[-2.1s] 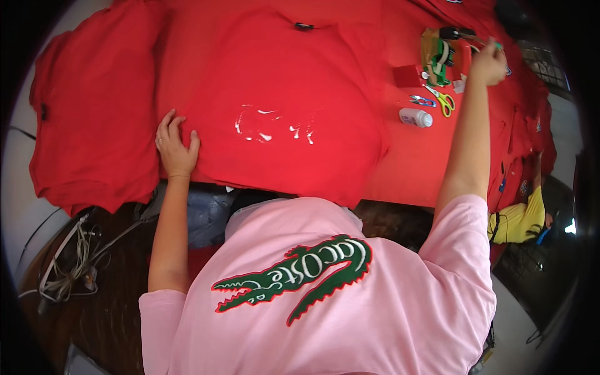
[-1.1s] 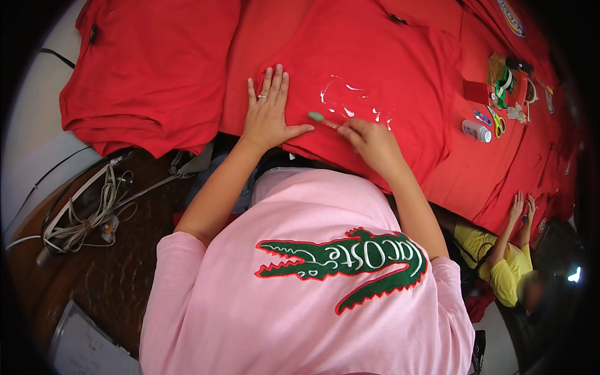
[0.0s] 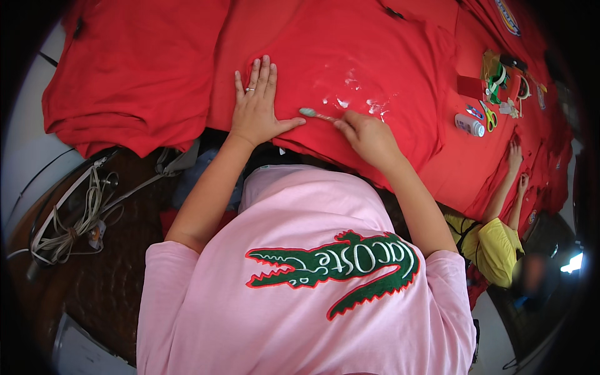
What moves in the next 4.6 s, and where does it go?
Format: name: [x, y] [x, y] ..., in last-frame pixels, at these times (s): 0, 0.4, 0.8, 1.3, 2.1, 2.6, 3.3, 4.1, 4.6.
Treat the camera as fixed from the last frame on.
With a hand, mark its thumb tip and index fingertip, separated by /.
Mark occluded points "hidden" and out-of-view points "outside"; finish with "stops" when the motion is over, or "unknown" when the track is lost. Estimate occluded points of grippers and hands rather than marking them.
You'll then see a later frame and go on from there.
green-headed toothbrush: [327, 118] [364, 110] [350, 116] [369, 79] [411, 112] [390, 133] [397, 111] [424, 96] [351, 90]
right hand: [338, 123]/[350, 124] [375, 119]/[383, 125] [360, 124]/[372, 129] [375, 88]/[385, 97] [402, 124]/[407, 131] [396, 141]/[403, 149] [403, 121]/[409, 132] [423, 103]/[425, 115] [363, 99]/[374, 100]

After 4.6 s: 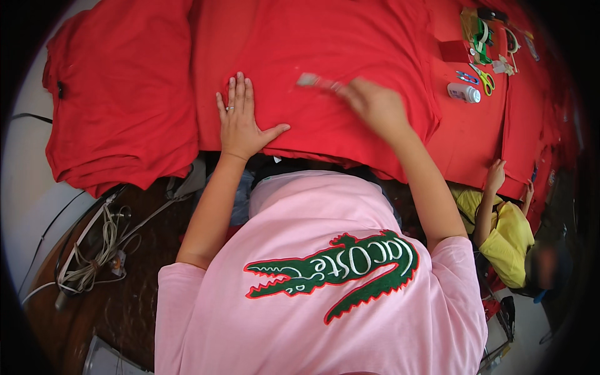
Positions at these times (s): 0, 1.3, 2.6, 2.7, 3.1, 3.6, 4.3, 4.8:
green-headed toothbrush: [330, 85] [376, 89] [368, 117] [403, 100] [408, 93] [372, 81] [384, 95] [389, 115]
left hand: [286, 125]/[247, 78] [287, 127]/[245, 80] [338, 151]/[360, 137] [335, 154]/[358, 141] [333, 160]/[354, 146] stops
right hand: [344, 91]/[357, 90] [382, 100]/[391, 109] [386, 126]/[391, 125] [412, 115]/[413, 118] [415, 108]/[418, 110] [391, 95]/[394, 93] [401, 109]/[403, 107] [402, 128]/[405, 127]

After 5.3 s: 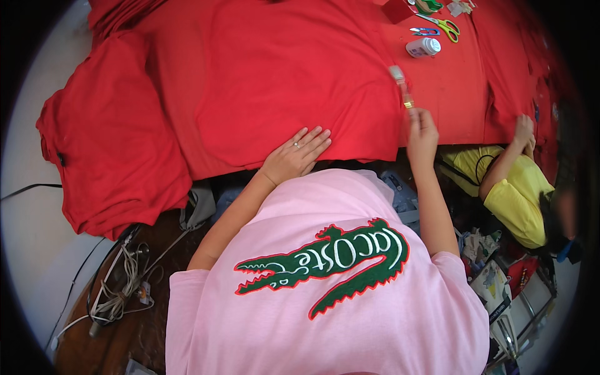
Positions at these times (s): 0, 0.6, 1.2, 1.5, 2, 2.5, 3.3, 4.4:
green-headed toothbrush: [405, 95] [383, 93] [300, 109] [289, 66] [298, 83] [338, 43] [261, 67] [279, 77]
left hand: [312, 159]/[328, 138] [313, 159]/[328, 138] [320, 164]/[329, 137] [274, 152]/[269, 121] [263, 168]/[262, 135] stops
right hand: [410, 111]/[409, 114] [395, 106]/[397, 107] [328, 102]/[333, 97] [318, 69]/[325, 66] [325, 80]/[332, 76] [359, 58]/[361, 58] [293, 70]/[302, 70] [315, 79]/[321, 77]

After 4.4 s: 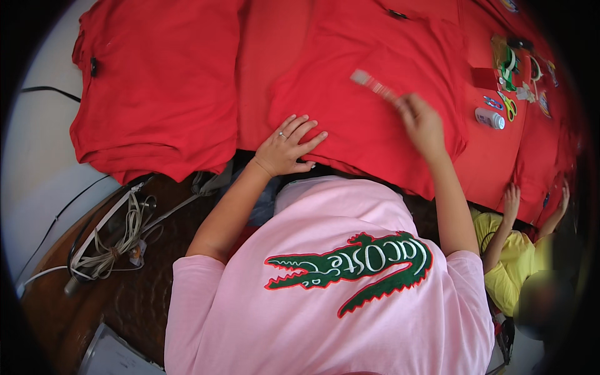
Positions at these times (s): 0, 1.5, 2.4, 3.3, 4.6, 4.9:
green-headed toothbrush: [380, 89] [493, 164] stops
white plastic bottle: [489, 118] [489, 118] [485, 105] [497, 116] stops
small tube with white nozzle: [501, 81] [501, 81] [501, 81] [427, 31] [323, 47] [392, 23]
left hand: [313, 161]/[326, 135] [273, 84]/[269, 81] [266, 80]/[264, 72] [277, 79]/[287, 72] [278, 80]/[289, 73] [271, 84]/[279, 76]
right hand: [400, 103]/[403, 103] [471, 119]/[484, 117] [473, 104]/[483, 105] [419, 37]/[421, 17] [329, 48]/[315, 35] [385, 36]/[388, 21]

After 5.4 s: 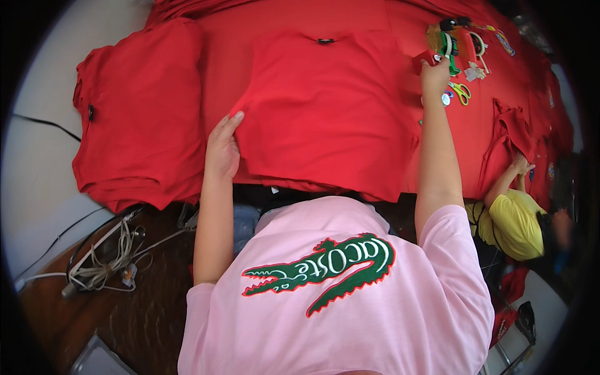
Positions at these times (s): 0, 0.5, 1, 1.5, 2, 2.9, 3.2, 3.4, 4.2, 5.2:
red sleeveless shirt: [324, 114] [326, 120] [339, 116] [335, 112] [335, 117] [336, 119] [339, 114] [343, 114] [330, 125] [338, 125]
left hand: [238, 114]/[244, 106] [248, 112]/[251, 104] [246, 95]/[262, 96] [248, 117]/[265, 103] [258, 106]/[270, 116] [272, 120]/[282, 127] [275, 122]/[282, 126] [276, 120]/[285, 124] [250, 117]/[258, 121] [263, 131]/[272, 129]
right hand: [423, 59]/[439, 58] [283, 69]/[280, 57] [244, 101]/[264, 104] [234, 133]/[256, 135] [246, 127]/[266, 126] [257, 138]/[274, 143] [255, 140]/[275, 145] [264, 121]/[284, 129] [269, 104]/[274, 108] [274, 101]/[285, 98]

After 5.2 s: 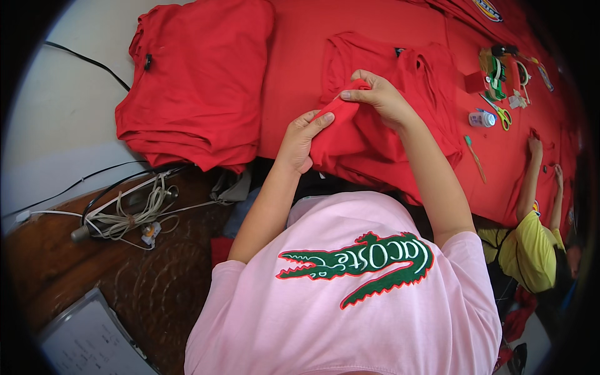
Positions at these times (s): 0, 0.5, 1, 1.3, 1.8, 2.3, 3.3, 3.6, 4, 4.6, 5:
red sleeveless shirt: [398, 122] [403, 120] [400, 120] [402, 119] [406, 116] [404, 116] [397, 117] [399, 117] [410, 119] [401, 119] [413, 128]
left hand: [327, 113]/[335, 113] [324, 95]/[340, 94] [326, 107]/[338, 110] [334, 111]/[346, 110] [328, 112]/[340, 114] [333, 112]/[344, 114] [306, 97]/[328, 112] [326, 99]/[341, 104] [327, 110]/[337, 116] [323, 127]/[332, 139] [369, 138]/[372, 139]
right hand: [343, 87]/[353, 86] [322, 90]/[326, 78] [322, 118]/[309, 104] [324, 113]/[310, 97] [323, 115]/[310, 101] [323, 107]/[316, 97] [344, 75]/[338, 73] [304, 120]/[298, 111] [312, 130]/[310, 125] [454, 148]/[459, 139] [436, 153]/[436, 146]

